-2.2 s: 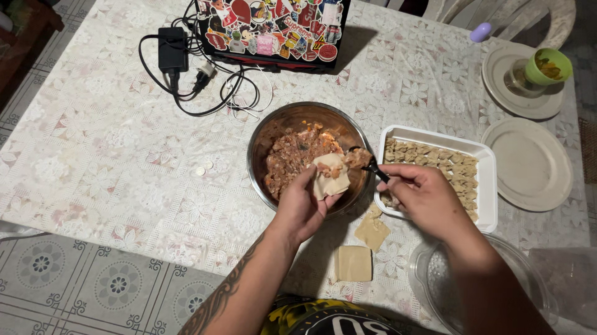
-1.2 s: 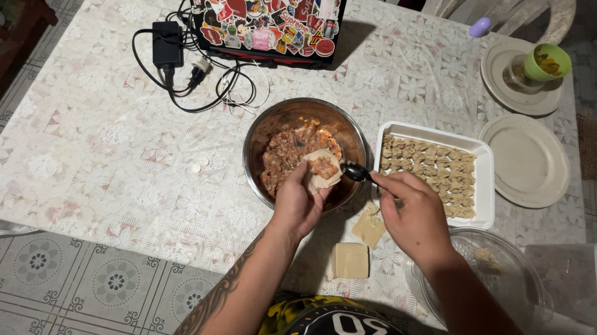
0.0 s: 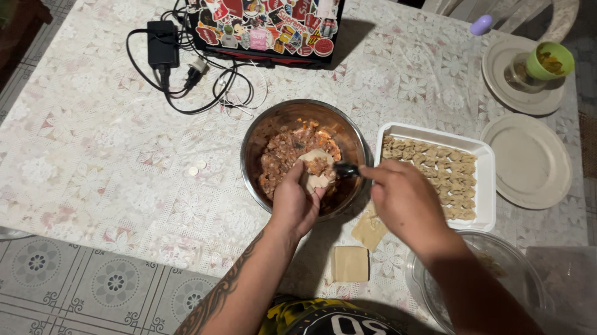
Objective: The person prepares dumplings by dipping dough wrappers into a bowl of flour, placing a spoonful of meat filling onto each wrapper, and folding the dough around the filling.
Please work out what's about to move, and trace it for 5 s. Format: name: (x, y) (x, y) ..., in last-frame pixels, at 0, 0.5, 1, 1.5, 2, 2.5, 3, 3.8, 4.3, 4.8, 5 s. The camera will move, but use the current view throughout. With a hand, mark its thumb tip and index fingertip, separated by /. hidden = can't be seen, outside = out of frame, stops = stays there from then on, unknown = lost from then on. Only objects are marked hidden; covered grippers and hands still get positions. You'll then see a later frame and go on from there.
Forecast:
black plastic spoon: (354, 171) (363, 169) (354, 180) (351, 179) (349, 172) (322, 182) (332, 189) (358, 208) stops
dumpling wrapper with meat filling: (317, 170) (316, 168) (319, 171) (326, 173) (303, 173) (281, 173) (355, 198) (414, 248) (433, 251) (464, 232) (474, 232)
left hand: (298, 162)/(314, 157) (296, 162)/(313, 155) (299, 163)/(320, 160) (309, 166)/(327, 162) (283, 166)/(298, 159) (259, 167)/(278, 158) (338, 172)/(357, 179) (412, 198)/(434, 227) (434, 216)/(449, 229) (453, 244)/(449, 230) (464, 234)/(459, 228)
right hand: (377, 186)/(364, 172) (387, 186)/(373, 171) (377, 188)/(363, 176) (376, 191)/(362, 179) (367, 181)/(358, 168) (338, 183)/(332, 182) (368, 231)/(370, 211) (421, 244)/(424, 230) (444, 239)/(440, 238) (480, 226)/(474, 224) (485, 225)/(482, 222)

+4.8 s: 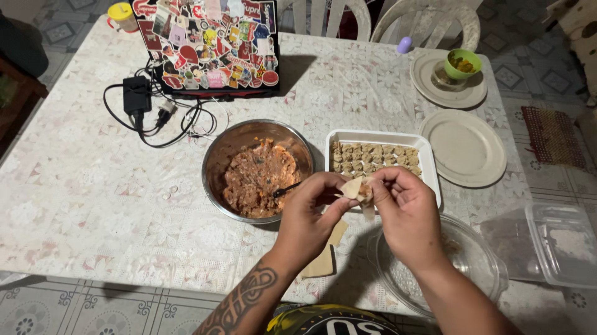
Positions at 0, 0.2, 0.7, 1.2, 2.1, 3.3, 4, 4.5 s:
dumpling wrapper with meat filling: (359, 191) (360, 186) (364, 145) (231, 92) (200, 104) (398, 103) (390, 104) (459, 161)
left hand: (351, 202)/(347, 191) (349, 187)/(345, 183) (357, 157)/(352, 152) (274, 108)/(270, 96) (246, 108)/(246, 103) (381, 137)/(383, 116) (364, 133)/(367, 118) (415, 168)/(420, 166)
right hand: (371, 183)/(367, 183) (369, 180)/(367, 178) (368, 150)/(366, 142) (290, 100)/(282, 87) (271, 102)/(268, 98) (389, 126)/(384, 120) (385, 140)/(384, 114) (447, 184)/(448, 170)

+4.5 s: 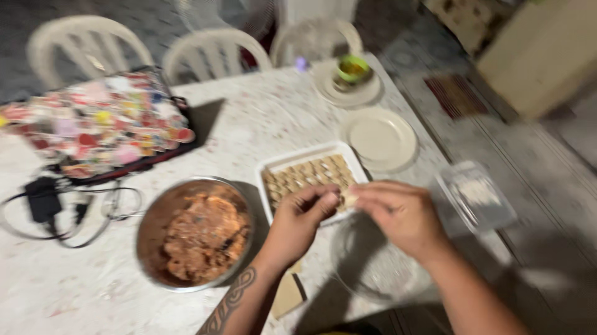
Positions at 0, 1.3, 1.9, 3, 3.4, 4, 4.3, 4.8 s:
dumpling wrapper with meat filling: (347, 198) (388, 216) (383, 256) hidden hidden hidden hidden hidden
stack of square dough wrappers: (288, 296) (288, 296) (287, 305) (271, 245) (264, 253) (269, 255) (271, 255) (275, 248)
left hand: (331, 198)/(337, 191) (328, 217)/(330, 217) (221, 251)/(227, 248) (258, 233)/(286, 216) (257, 232)/(281, 215) (261, 237)/(281, 212) (264, 235)/(284, 212) (265, 242)/(294, 219)
right hand: (362, 203)/(358, 191) (388, 224)/(389, 215) (299, 322)/(274, 293) (282, 290)/(262, 211) (299, 270)/(291, 260) (297, 265)/(296, 261) (299, 272)/(294, 263) (301, 254)/(297, 249)

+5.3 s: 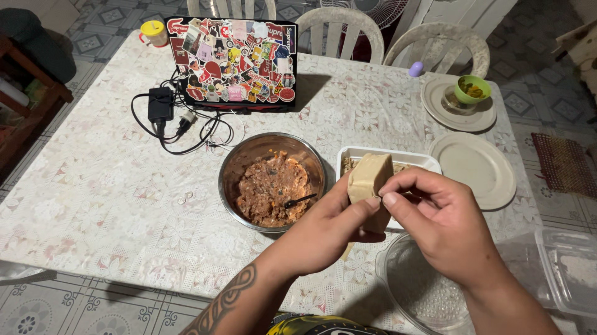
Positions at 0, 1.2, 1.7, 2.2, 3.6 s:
stack of square dough wrappers: (370, 189) (374, 193) (372, 197) (369, 201) (363, 198)
left hand: (371, 200)/(378, 170) (372, 203)/(383, 181) (373, 207)/(383, 185) (377, 203)/(378, 184) (367, 205)/(364, 190)
right hand: (389, 199)/(383, 194) (387, 205)/(386, 204) (387, 207)/(390, 204) (385, 211)/(387, 204) (379, 203)/(376, 192)

